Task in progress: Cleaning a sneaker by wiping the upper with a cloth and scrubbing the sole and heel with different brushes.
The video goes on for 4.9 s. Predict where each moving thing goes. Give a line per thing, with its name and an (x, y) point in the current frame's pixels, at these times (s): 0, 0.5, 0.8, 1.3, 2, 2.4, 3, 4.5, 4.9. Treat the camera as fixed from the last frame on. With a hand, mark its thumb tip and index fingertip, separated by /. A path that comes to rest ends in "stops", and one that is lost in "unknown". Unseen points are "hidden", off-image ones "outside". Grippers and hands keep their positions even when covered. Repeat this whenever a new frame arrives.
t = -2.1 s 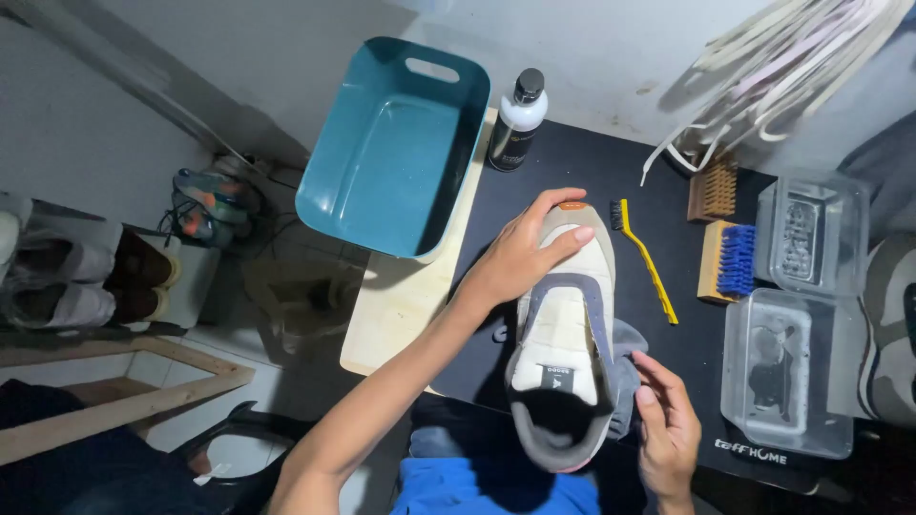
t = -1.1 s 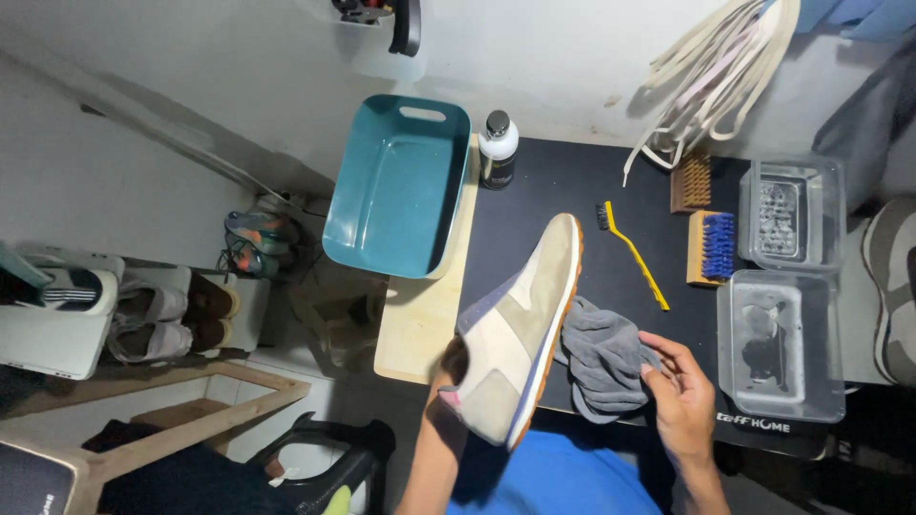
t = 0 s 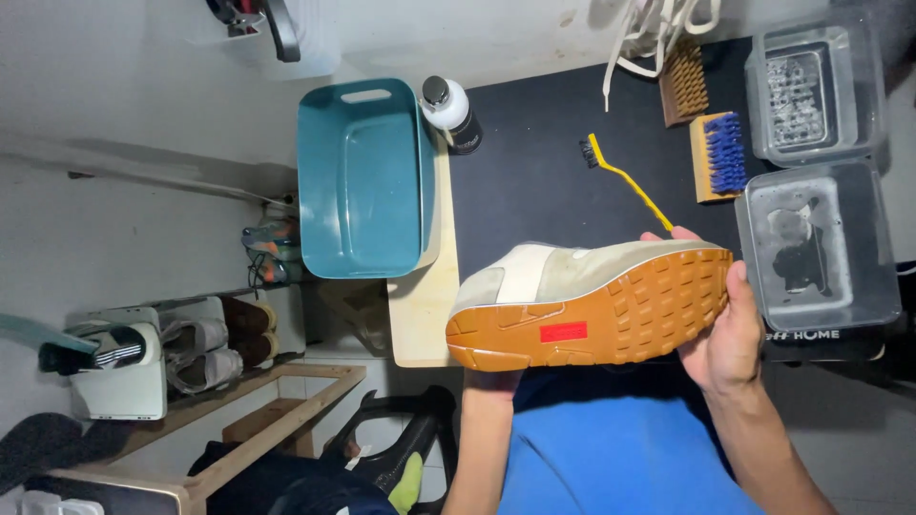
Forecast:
beige and white sneaker with orange sole: (587, 305) (546, 298) (552, 334) (520, 337) (543, 317) (545, 312) (530, 315) (562, 309) (563, 306)
gray cleaning cloth: (603, 314) (603, 314) (603, 314) (588, 290) (537, 235) (548, 239) (616, 341) (590, 181) (615, 231)
left hand: (446, 319)/(473, 272) (424, 320)/(461, 273) (448, 316)/(479, 279) (434, 270)/(463, 278) (519, 247)/(513, 280) (512, 248)/(505, 283) (485, 272)/(504, 257) (560, 257)/(535, 260) (520, 244)/(532, 263)
right hand: (738, 264)/(674, 231) (688, 293)/(644, 299) (652, 292)/(618, 296) (613, 285)/(624, 265) (531, 269)/(552, 255) (542, 269)/(558, 254) (616, 367)/(621, 351) (569, 172)/(599, 164) (594, 227)/(624, 211)

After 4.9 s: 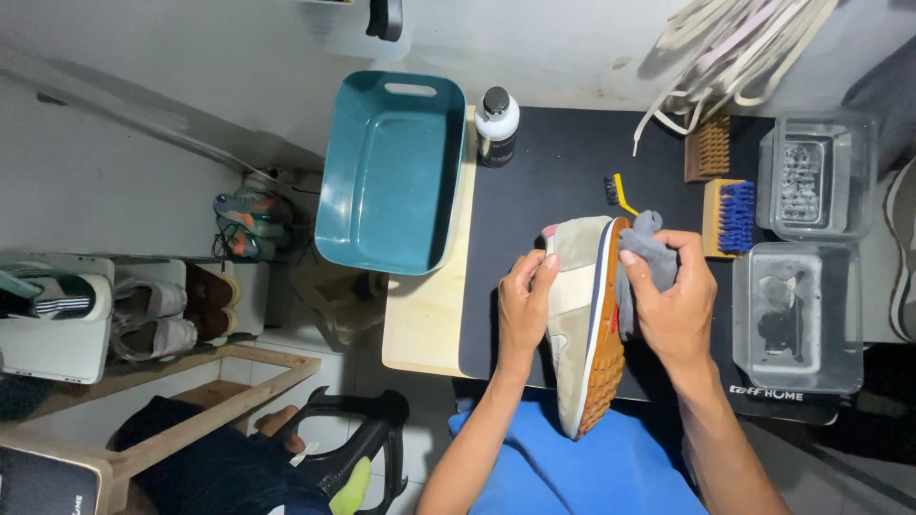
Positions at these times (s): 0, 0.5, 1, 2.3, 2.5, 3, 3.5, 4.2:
beige and white sneaker with orange sole: (584, 323) (581, 329) (563, 318) (577, 349) (555, 336) (551, 321) (547, 320) (585, 305)
gray cleaning cloth: (644, 260) (647, 317) (657, 335) (677, 334) (663, 278) (548, 179) stops
left hand: (553, 256)/(558, 276) (550, 288)/(554, 294) (551, 301)/(525, 301) (533, 351)/(545, 319) (508, 341)/(512, 311) (512, 338)/(501, 307) (522, 359)/(510, 350) (522, 339)/(526, 304)
right hand: (626, 253)/(656, 243) (626, 325)/(648, 308) (662, 323)/(668, 309) (714, 288)/(689, 293) (684, 248)/(676, 237) (603, 208)/(604, 166) (627, 301)/(630, 269) (669, 287)/(680, 248)

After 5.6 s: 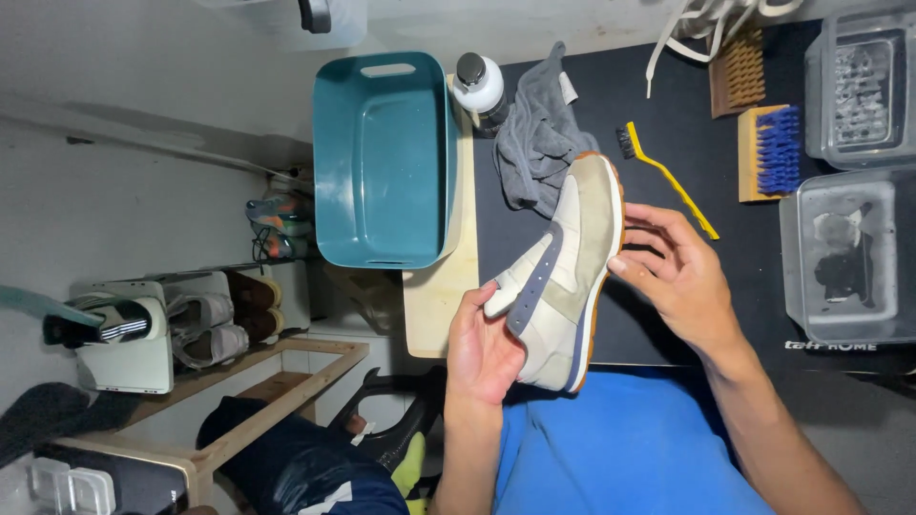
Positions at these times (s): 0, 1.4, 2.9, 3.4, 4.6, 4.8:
beige and white sneaker with orange sole: (564, 278) (554, 285) (602, 288) (648, 289) (651, 273) (645, 266)
wooden brush with tan bristles: (737, 74) hidden outside outside outside outside
left hand: (499, 279)/(521, 266) (552, 305)/(527, 282) (586, 346)/(592, 299) (599, 321)/(642, 293) (690, 357)/(658, 350) (653, 336)/(658, 303)
right hand: (610, 264)/(629, 206) (705, 94)/(754, 29) outside outside outside outside

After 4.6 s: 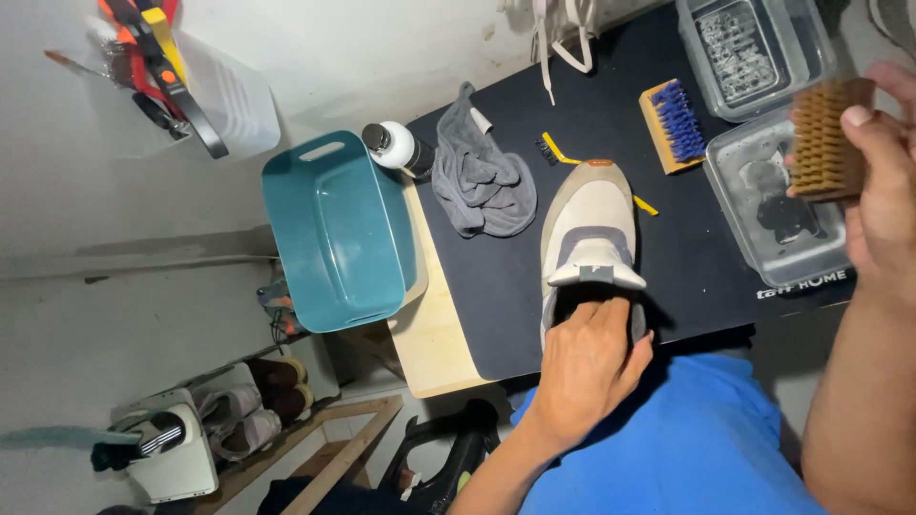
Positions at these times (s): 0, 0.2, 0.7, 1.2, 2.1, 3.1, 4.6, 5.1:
beige and white sneaker with orange sole: (591, 265) (580, 260) (583, 254) (569, 263) (565, 267) (562, 265) (542, 252) (547, 249)
wooden brush with tan bristles: (830, 140) (844, 138) (801, 47) (752, 20) (745, 44) (733, 44) (550, 311) (554, 330)
left hand: (647, 334)/(618, 335) (603, 323)/(605, 291) (566, 309)/(575, 268) (550, 311)/(557, 273) (546, 316)/(552, 278) (547, 316)/(553, 281) (517, 291)/(540, 275) (524, 289)/(544, 305)
right hand: (845, 115)/(865, 73) (861, 116)/(880, 71) (789, 71)/outside (748, 56)/outside (734, 71)/(766, 10) (715, 69)/outside (553, 322)/(543, 295) (553, 345)/(544, 313)

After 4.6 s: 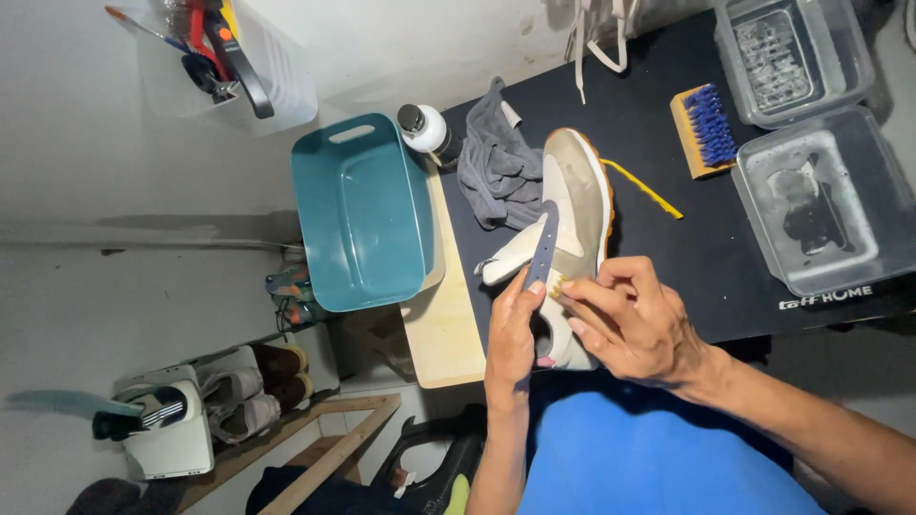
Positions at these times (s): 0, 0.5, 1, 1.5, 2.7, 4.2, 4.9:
beige and white sneaker with orange sole: (570, 243) (575, 240) (578, 246) (584, 272) (565, 258) (538, 261) (537, 266)
wooden brush with tan bristles: (575, 302) (579, 320) (573, 326) (637, 189) (597, 239) (597, 341) (609, 324)
left hand: (542, 280)/(565, 267) (550, 279)/(569, 296) (552, 290)/(565, 313) (584, 308)/(576, 274) (585, 244)/(564, 261) (487, 234)/(550, 250) (490, 248)/(542, 248)
right hand: (577, 313)/(570, 285) (576, 335)/(570, 302) (577, 350)/(574, 305) (638, 176)/(648, 135) (583, 247)/(574, 210) (583, 326)/(593, 295) (593, 301)/(606, 274)

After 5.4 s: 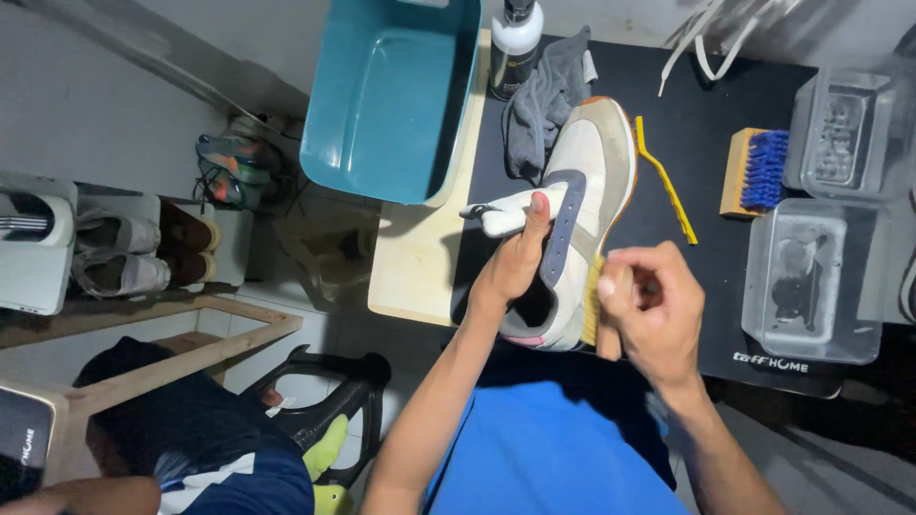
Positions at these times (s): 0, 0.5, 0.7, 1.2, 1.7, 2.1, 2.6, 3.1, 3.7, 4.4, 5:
wooden brush with tan bristles: (603, 305) (639, 228) (598, 337) (615, 268) (656, 154) (609, 264) (593, 299) (615, 189) (647, 192) (621, 228) (640, 198)
left hand: (552, 183)/(561, 205) (599, 210)/(607, 187) (586, 207)/(588, 195) (604, 248)/(611, 216) (603, 239)/(586, 206) (589, 247)/(597, 207) (572, 243)/(563, 194) (625, 222)/(598, 225) (556, 221)/(550, 229) (531, 215)/(538, 232) (536, 222)/(538, 229)
right hand: (601, 276)/(620, 257) (660, 195)/(673, 174) (608, 310)/(611, 290) (634, 226)/(633, 212) (680, 114)/(688, 99) (609, 220)/(610, 207) (593, 263)/(588, 244) (609, 145)/(625, 131) (661, 152)/(680, 135) (642, 194)/(662, 176) (661, 160)/(686, 148)

